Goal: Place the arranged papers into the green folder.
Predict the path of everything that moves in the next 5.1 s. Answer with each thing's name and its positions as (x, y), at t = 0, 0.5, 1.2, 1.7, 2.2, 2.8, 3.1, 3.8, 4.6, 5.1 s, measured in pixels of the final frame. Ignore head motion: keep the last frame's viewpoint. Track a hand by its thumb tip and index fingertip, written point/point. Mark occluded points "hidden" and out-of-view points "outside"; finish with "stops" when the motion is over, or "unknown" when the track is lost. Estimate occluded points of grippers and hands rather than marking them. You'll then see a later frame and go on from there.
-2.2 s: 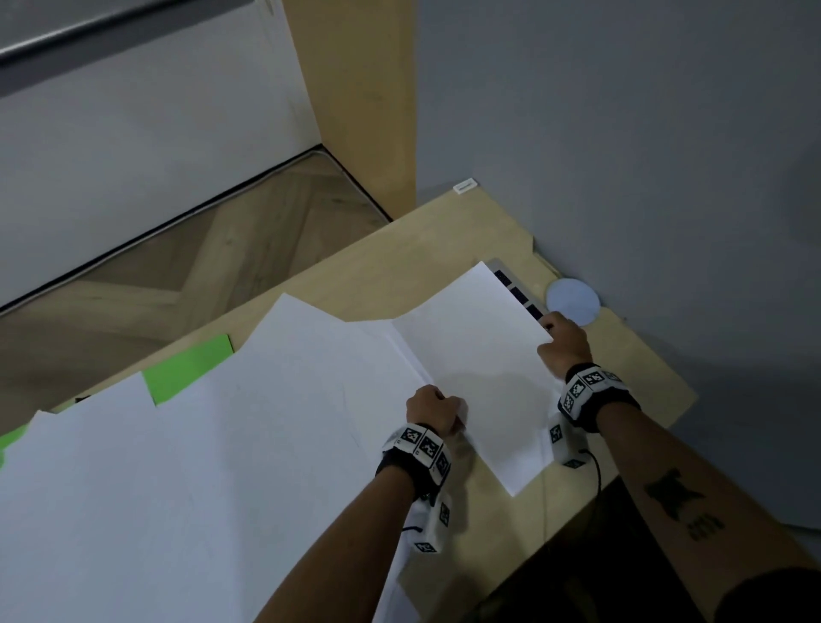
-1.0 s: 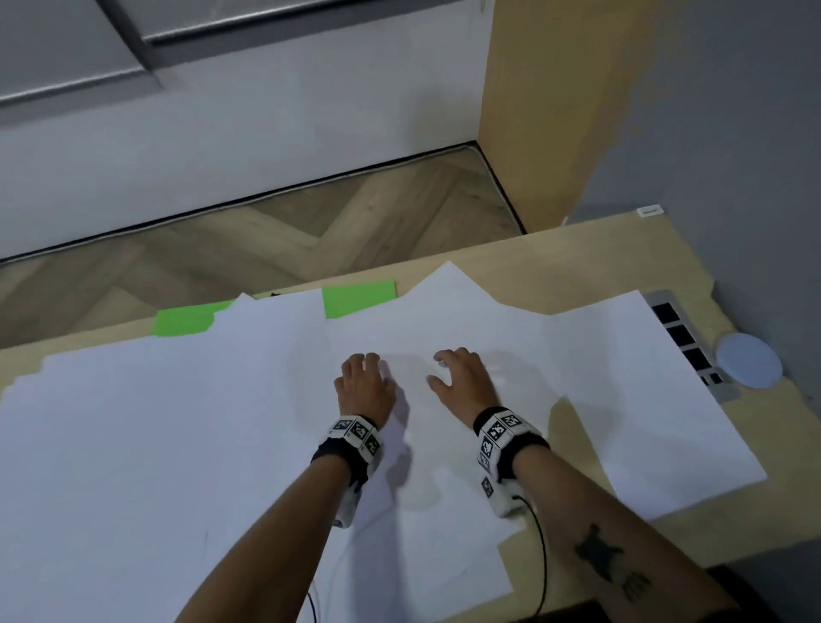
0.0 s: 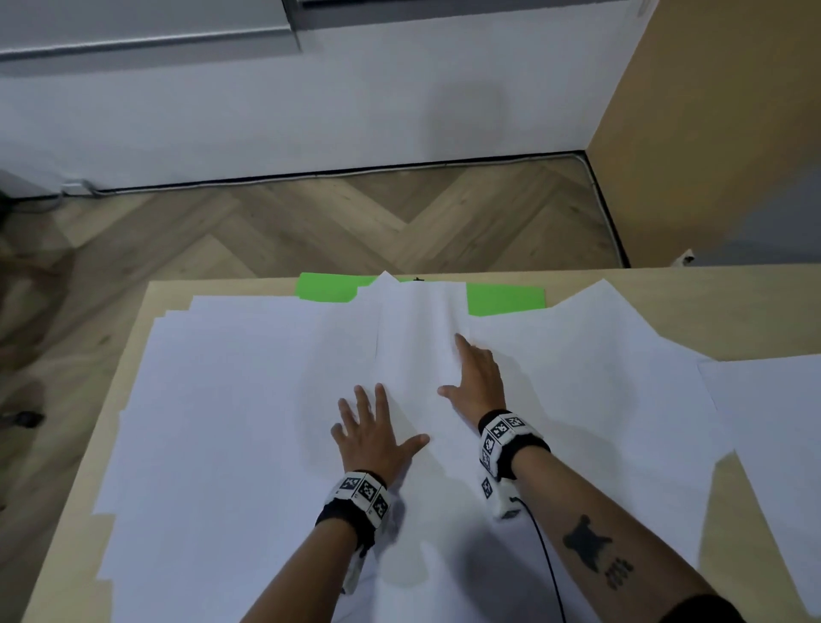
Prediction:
gathered bunch of white papers: (421, 360) (415, 362) (459, 360) (441, 360) (383, 443) (388, 447) (389, 447) (432, 437) (392, 440) (405, 440)
white paper sheet: hidden hidden (316, 430) (316, 430) (285, 445) (268, 372) (313, 344) (339, 455) hidden hidden
left hand: (427, 432)/(376, 385) (423, 432)/(376, 385) (379, 415)/(372, 393) (291, 409)/(244, 401) (274, 421)/(245, 418) (249, 307)/(252, 295) (264, 303)/(268, 302) (287, 388)/(287, 393) (299, 402)/(294, 386) (313, 412)/(287, 376)
right hand: (443, 388)/(462, 337) (425, 352)/(461, 334) (502, 351)/(497, 338) (476, 352)/(473, 346) (422, 427)/(425, 422) (427, 430)/(432, 426) (420, 440)/(420, 434) (424, 413)/(418, 420) (415, 424)/(441, 407) (428, 413)/(459, 411)

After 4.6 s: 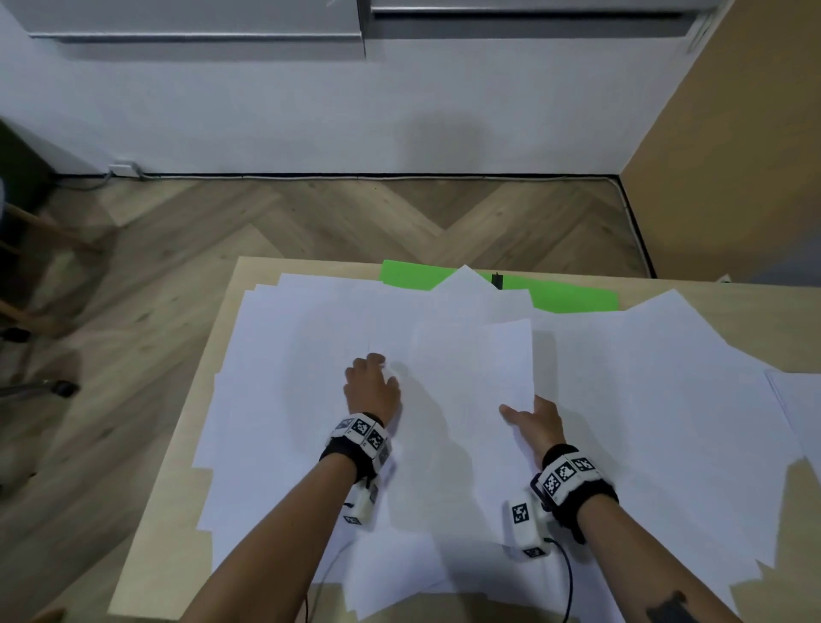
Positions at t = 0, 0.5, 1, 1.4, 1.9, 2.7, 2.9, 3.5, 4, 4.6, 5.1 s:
gathered bunch of white papers: (468, 424) (480, 424) (460, 419) (429, 416) (435, 413) (447, 420) (445, 426) (449, 421) stops
white paper sheet: hidden hidden (302, 420) (302, 420) (299, 420) (349, 256) (375, 234) (440, 419) hidden hidden hidden
left hand: (390, 378)/(383, 363) (402, 388)/(376, 353) (320, 361)/(277, 348) (292, 365)/(234, 366) (274, 368)/(240, 374) (311, 262)/(314, 247) (324, 250)/(321, 229) (390, 385)/(385, 387) (370, 368)/(364, 361) (347, 359)/(336, 344) (364, 348)/(350, 332)
right hand: (500, 407)/(519, 395) (513, 398)/(537, 400) (490, 405)/(500, 392) (458, 399)/(466, 383) (458, 398)/(468, 384) (474, 407)/(476, 391) (476, 412)/(477, 395) (487, 365)/(472, 381) (468, 408)/(479, 389) stops

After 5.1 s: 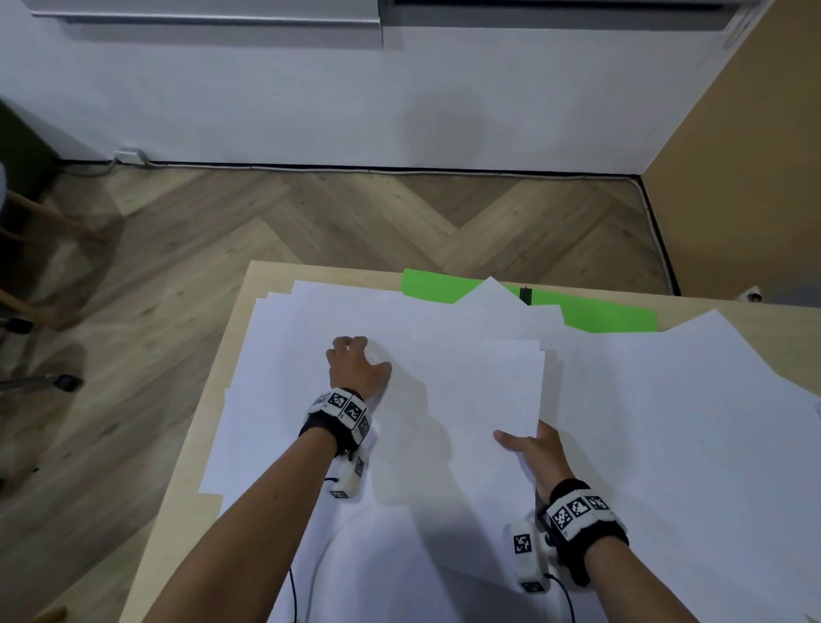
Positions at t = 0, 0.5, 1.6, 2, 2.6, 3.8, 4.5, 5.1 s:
gathered bunch of white papers: (472, 447) (472, 447) (472, 443) (473, 442) (474, 448) (475, 445) (538, 461) (541, 459)
white paper sheet: hidden (411, 384) (409, 375) (423, 380) (401, 270) (474, 441) hidden hidden
white paper sheet: hidden hidden hidden hidden hidden (480, 319) (480, 319) (469, 394)
left hand: (383, 366)/(368, 347) (393, 347)/(387, 338) (396, 330)/(390, 313) (406, 323)/(395, 340) (359, 238)/(351, 262) (424, 387)/(418, 378) (433, 423)/(412, 378) (445, 391)/(433, 381)
right hand: (495, 436)/(504, 412) (496, 436)/(503, 413) (496, 437)/(502, 414) (498, 436)/(504, 414) (501, 424)/(508, 411) (492, 431)/(500, 416) (575, 453)/(592, 439) (574, 453)/(588, 437)

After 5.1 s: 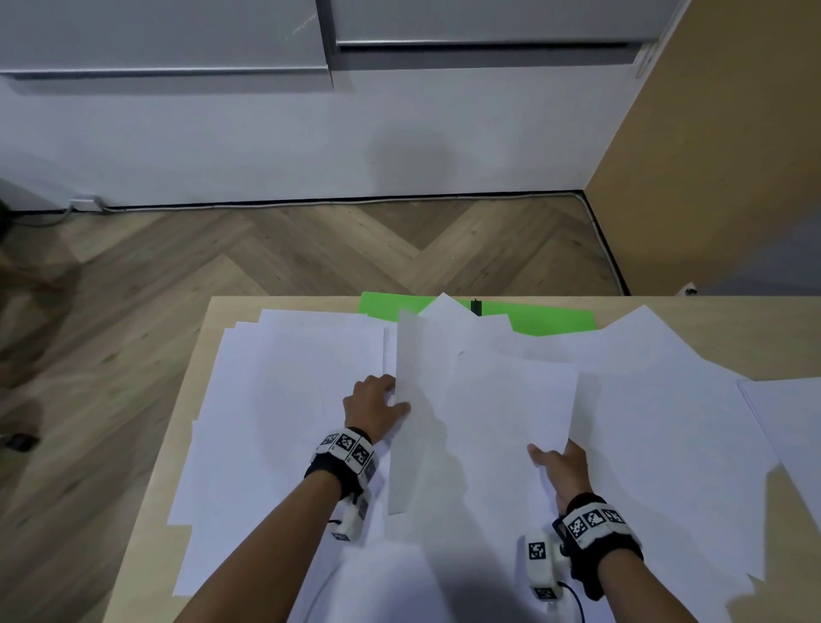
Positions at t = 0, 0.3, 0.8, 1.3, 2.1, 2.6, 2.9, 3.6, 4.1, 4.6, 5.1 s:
gathered bunch of white papers: (503, 460) (498, 462) (470, 464) (494, 504) (474, 461) (475, 458) (481, 456) (474, 459) stops
white paper sheet: (430, 405) (432, 355) (392, 271) (454, 411) hidden hidden hidden hidden hidden hidden hidden
white paper sheet: hidden hidden hidden hidden (373, 483) (383, 479) (387, 447) (365, 464) hidden hidden hidden
left hand: (406, 403)/(394, 395) (385, 362)/(385, 357) (338, 277)/(339, 261) (395, 374)/(401, 372) (390, 445)/(365, 404) (362, 430)/(358, 424) (336, 388)/(354, 369) (317, 426)/(327, 408) (335, 403)/(298, 410) (339, 410)/(299, 407) (325, 417)/(322, 418)
right hand: (532, 450)/(544, 434) (519, 448)/(534, 434) (498, 444)/(509, 430) (516, 417)/(527, 428) (495, 448)/(506, 430) stops

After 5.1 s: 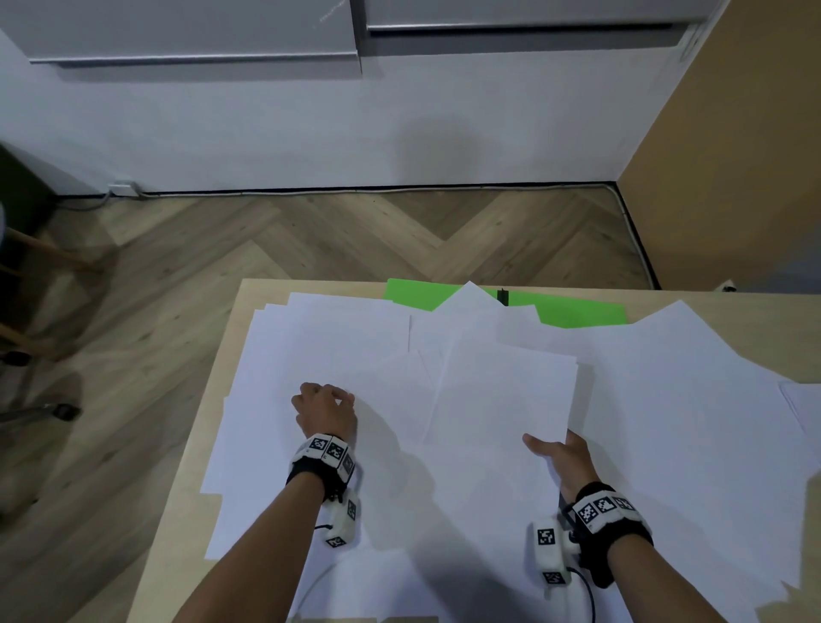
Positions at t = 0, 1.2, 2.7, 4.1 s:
gathered bunch of white papers: (498, 450) (497, 450) (519, 428) (517, 363)
left hand: (350, 399)/(347, 401) (404, 389)/(399, 362) (511, 354)/(536, 351) (485, 356)/(476, 328)
right hand: (523, 440)/(533, 424) (523, 442)/(530, 426) (508, 430)/(516, 404) (561, 362)/(566, 350)

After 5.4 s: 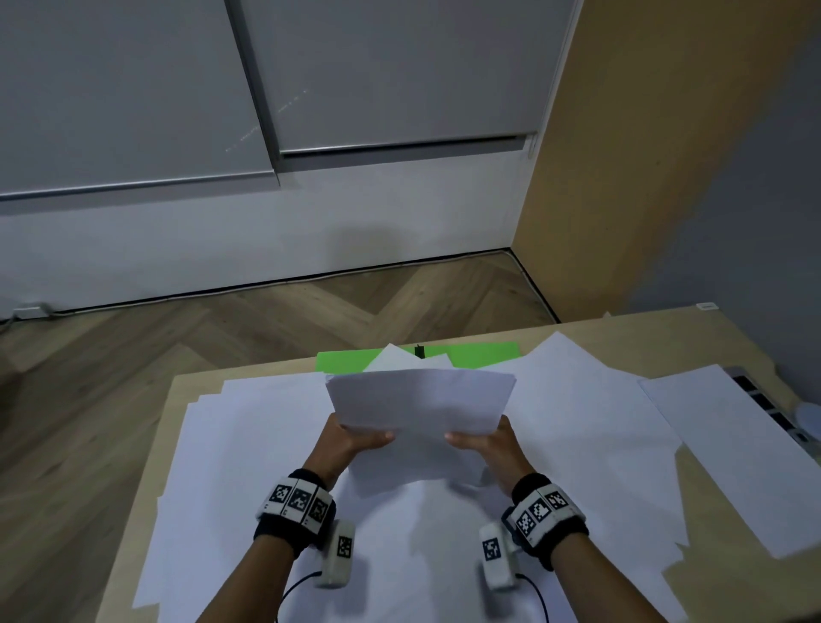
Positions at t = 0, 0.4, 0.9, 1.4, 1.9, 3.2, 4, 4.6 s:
gathered bunch of white papers: (421, 424) (420, 401) (416, 423) (427, 419) (541, 374) (769, 447) (781, 437) (776, 443)
left hand: (396, 439)/(387, 406) (390, 420)/(384, 389) (391, 441)/(381, 412) (401, 465)/(387, 443) (500, 377)/(487, 377) (700, 456)/(701, 458) (626, 431)/(623, 429) (496, 457)/(481, 450)
right hand: (445, 439)/(449, 418) (449, 417)/(459, 403) (438, 438)/(455, 414) (451, 455)/(459, 437) (556, 415)/(559, 401) (796, 454)/(791, 437) (717, 421)/(718, 405) (550, 445)/(561, 406)

